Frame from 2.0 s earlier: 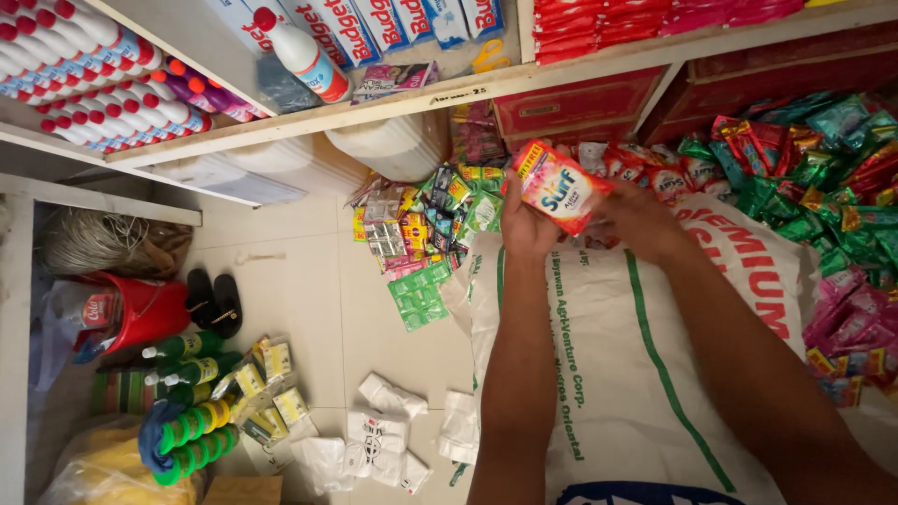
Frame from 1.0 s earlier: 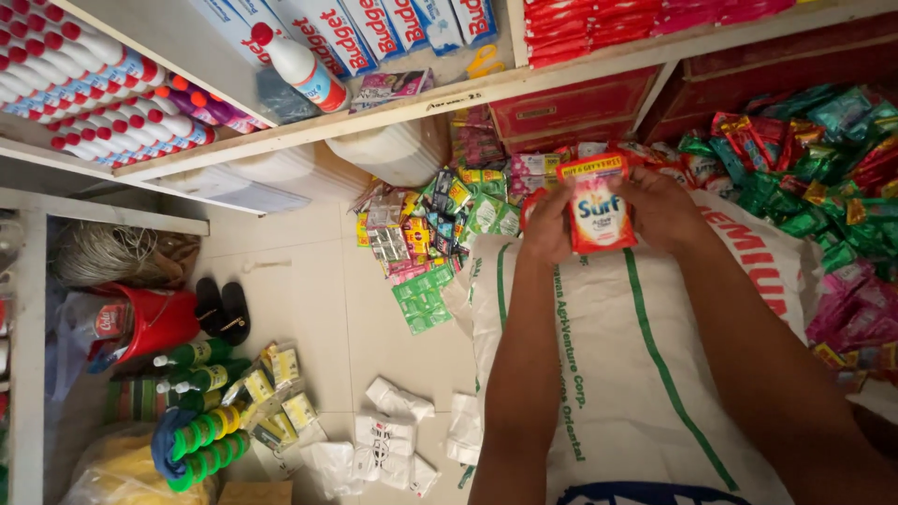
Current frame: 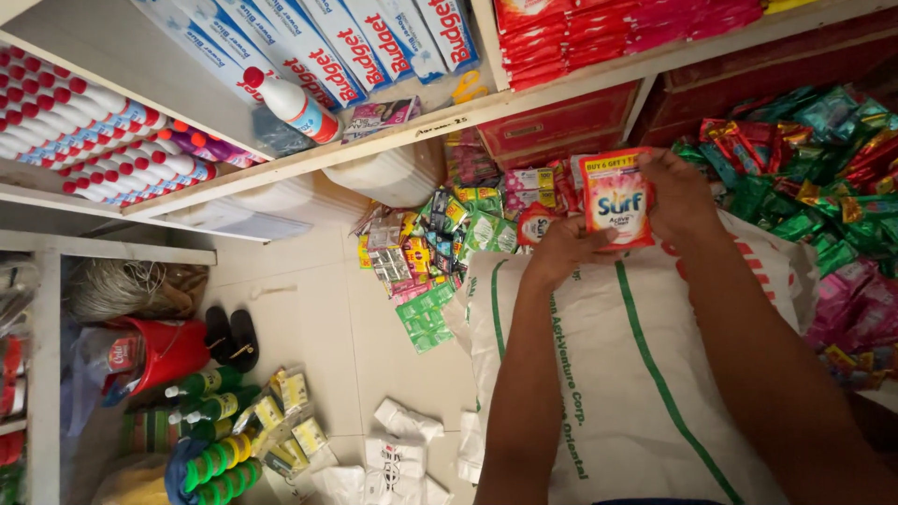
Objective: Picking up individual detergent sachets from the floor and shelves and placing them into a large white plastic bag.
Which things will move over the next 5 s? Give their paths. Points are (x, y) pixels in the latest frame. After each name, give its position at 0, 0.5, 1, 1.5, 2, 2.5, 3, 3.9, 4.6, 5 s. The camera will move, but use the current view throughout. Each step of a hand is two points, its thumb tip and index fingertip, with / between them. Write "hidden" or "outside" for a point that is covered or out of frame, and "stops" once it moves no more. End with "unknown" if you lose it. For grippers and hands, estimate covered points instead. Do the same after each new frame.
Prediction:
red Surf detergent sachet bundle: (617, 201) (612, 197) (604, 200) (603, 201) (597, 204) (594, 205) (590, 208) (587, 219) (579, 221) (558, 228)
left hand: (612, 236)/(611, 227) (613, 233)/(606, 223) (615, 224)/(608, 223) (574, 198)/(587, 188) (563, 195)/(581, 193) (560, 197)/(577, 192) (558, 192)/(578, 188) (556, 201)/(579, 195) (562, 201)/(579, 204) (536, 199)/(570, 197)
right hand: (642, 155)/(644, 156) (626, 167)/(625, 162) (616, 170)/(616, 167) (619, 170)/(614, 167) (612, 173)/(609, 175) (609, 172)/(604, 175) (605, 177)/(603, 182) (603, 179)/(601, 167) (611, 167)/(606, 150) (559, 214)/(556, 167)

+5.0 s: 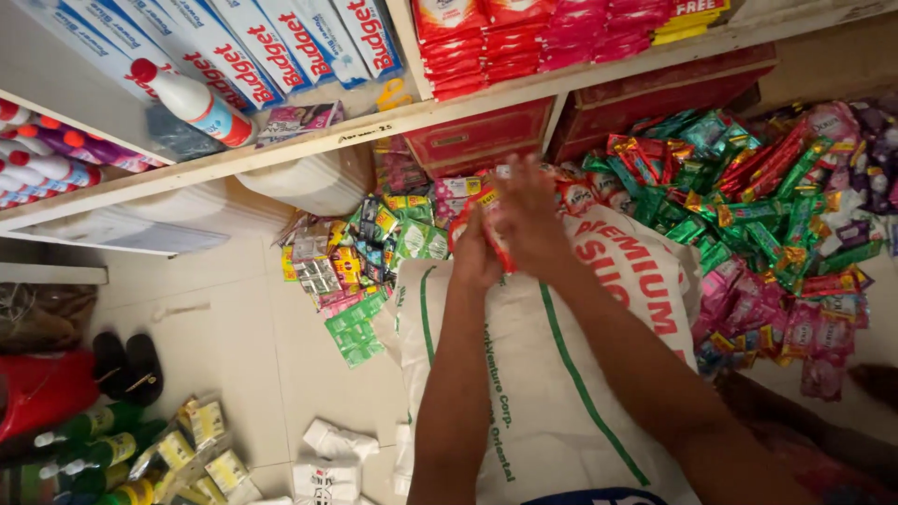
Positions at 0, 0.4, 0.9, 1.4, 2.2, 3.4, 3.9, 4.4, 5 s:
red Surf detergent sachet bundle: (492, 231) (492, 228) (490, 224) (466, 213) (485, 217) outside hidden hidden outside
left hand: (471, 204)/(502, 202) (469, 192)/(503, 184) (445, 190)/(496, 180) (430, 211)/(458, 190) (473, 200)/(505, 186) outside/(449, 8) outside outside (467, 119)/(478, 115)
right hand: (492, 218)/(488, 173) (470, 232)/(476, 192) (526, 183)/(527, 159) (508, 232)/(513, 226) (501, 196)/(514, 157) outside outside outside (536, 73)/(519, 77)

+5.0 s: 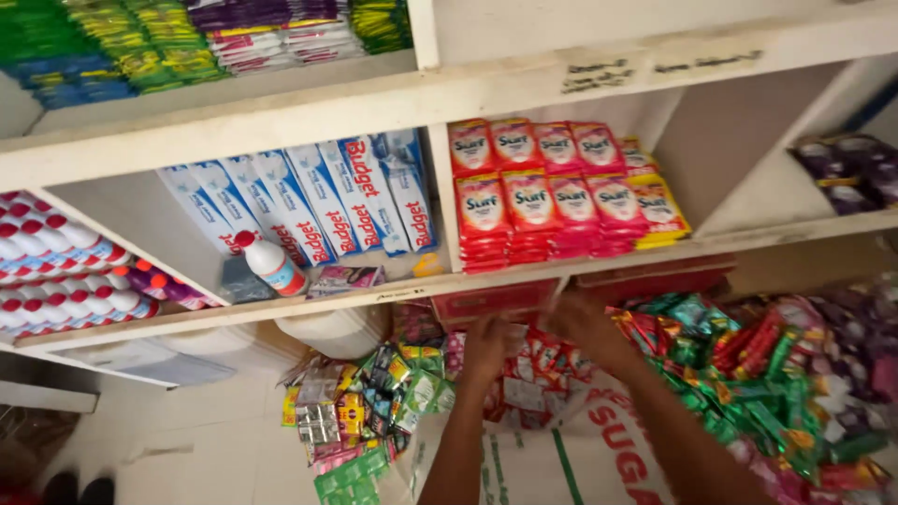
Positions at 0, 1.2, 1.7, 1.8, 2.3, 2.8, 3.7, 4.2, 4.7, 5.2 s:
red Surf detergent sachet bundle: hidden hidden (591, 427) (591, 426) (592, 407) (592, 387) (510, 413) (516, 431) (512, 436) (536, 426)
left hand: (499, 318)/(509, 314) (528, 367)/(536, 378) (565, 391)/(567, 397) (567, 391)/(572, 397) (603, 423)/(604, 401) (582, 375)/(581, 365) (485, 391)/(497, 393) (487, 409)/(500, 408) (484, 408)/(496, 402) (523, 424)/(526, 436)
right hand: (566, 299)/(551, 300) (580, 382)/(585, 384) (615, 429)/(620, 423) (609, 429)/(620, 422) (600, 418)/(600, 416) (588, 381)/(606, 387) (523, 422)/(540, 439) (521, 442)/(526, 442) (522, 439)/(527, 449) (554, 401)/(554, 416)

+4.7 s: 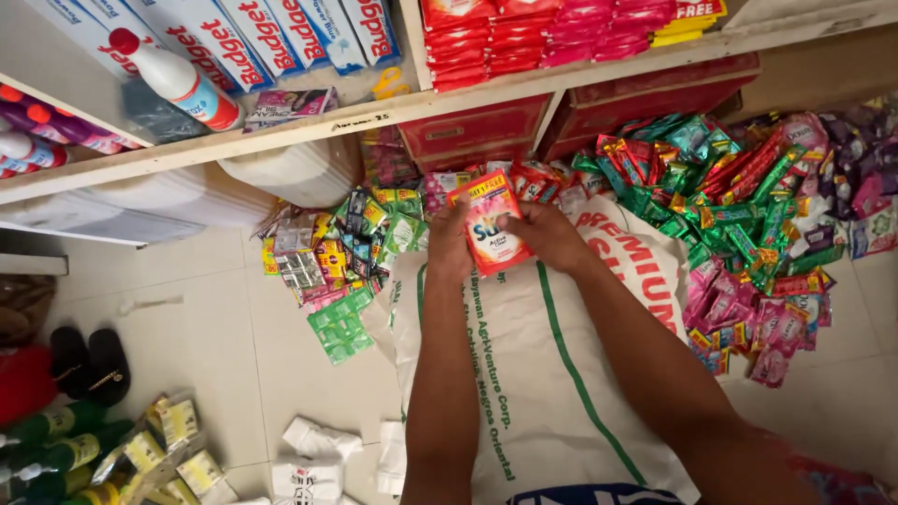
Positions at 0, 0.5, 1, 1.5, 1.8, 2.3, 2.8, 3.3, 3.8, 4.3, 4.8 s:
red Surf detergent sachet bundle: (491, 224) (514, 213) (529, 205) (517, 204) (485, 228) (478, 229) (470, 230) (461, 233) (490, 251) (535, 209) (510, 176)
left hand: (464, 197)/(475, 193) (502, 210)/(504, 223) (520, 214)/(519, 230) (492, 199)/(496, 199) (458, 207)/(478, 196) (460, 241)/(474, 188) (456, 260)/(475, 188) (451, 247)/(476, 193) (455, 210)/(495, 202) (522, 229)/(522, 223) (522, 212)/(513, 224)
right hand: (501, 221)/(505, 230) (534, 181)/(533, 194) (553, 164)/(548, 182) (531, 170)/(535, 184) (509, 195)/(528, 160) (494, 221)/(497, 165) (488, 215)/(493, 165) (480, 218)/(486, 173) (510, 208)/(511, 199) (560, 162)/(559, 162) (538, 132)/(535, 130)

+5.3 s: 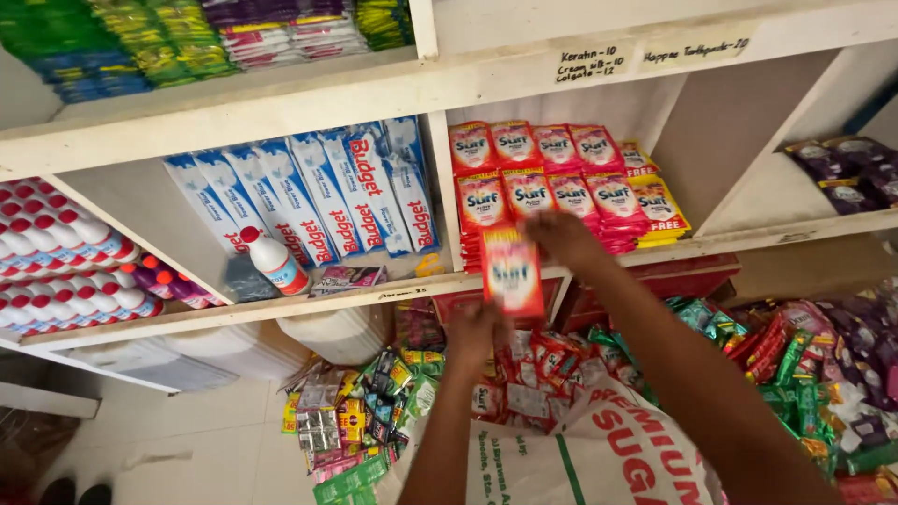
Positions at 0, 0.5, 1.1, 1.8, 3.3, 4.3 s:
red Surf detergent sachet bundle: (511, 272) (488, 202) (488, 224) stops
red Surf detergent sachet bundle: hidden hidden hidden hidden (653, 395) (568, 369)
left hand: (503, 305)/(504, 317) (473, 230)/(485, 239) (469, 279)/(493, 289) (542, 383)/(543, 387) (641, 386)/(646, 384) (547, 391)/(544, 398)
right hand: (529, 230)/(529, 233) (495, 159)/(494, 159) (478, 223)/(478, 196) (665, 430)/(664, 428) (671, 399)/(667, 393) (590, 351)/(593, 347)

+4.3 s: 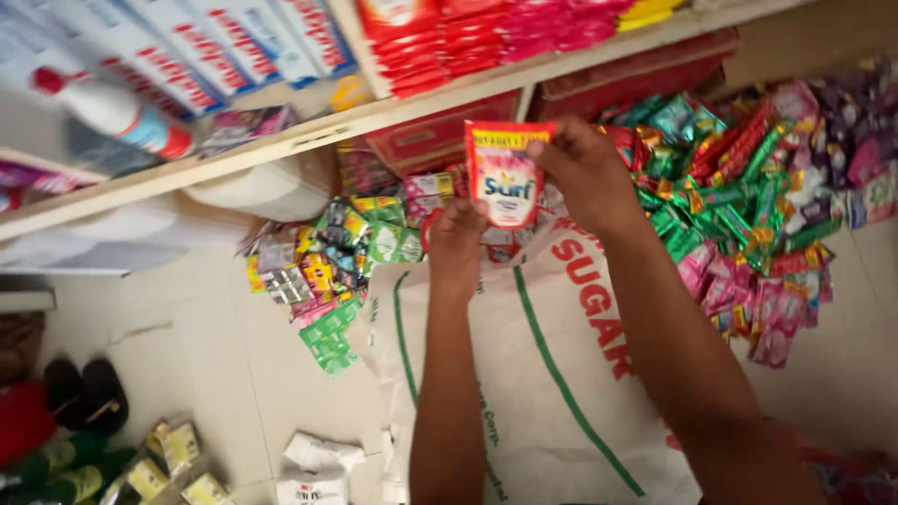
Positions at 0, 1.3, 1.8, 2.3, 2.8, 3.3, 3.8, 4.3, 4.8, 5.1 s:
red Surf detergent sachet bundle: (507, 174) (489, 225) (491, 225) (493, 222) (495, 215) (509, 221) (517, 214) (498, 201) (484, 216) (459, 213)
left hand: (484, 203)/(482, 211) (461, 204)/(467, 220) (455, 204)/(466, 217) (461, 203)/(474, 218) (469, 204)/(486, 230) (520, 227)/(504, 225) (523, 242)/(511, 238) (504, 222)/(497, 227) (429, 209)/(458, 190) (438, 204)/(468, 186)
right hand: (531, 148)/(535, 143) (496, 204)/(500, 209) (491, 210)/(495, 211) (491, 209)/(500, 217) (509, 183)/(511, 194) (519, 174)/(518, 190) (520, 173)/(519, 183) (507, 189)/(503, 177) (499, 191)/(500, 174) (462, 239)/(468, 182)

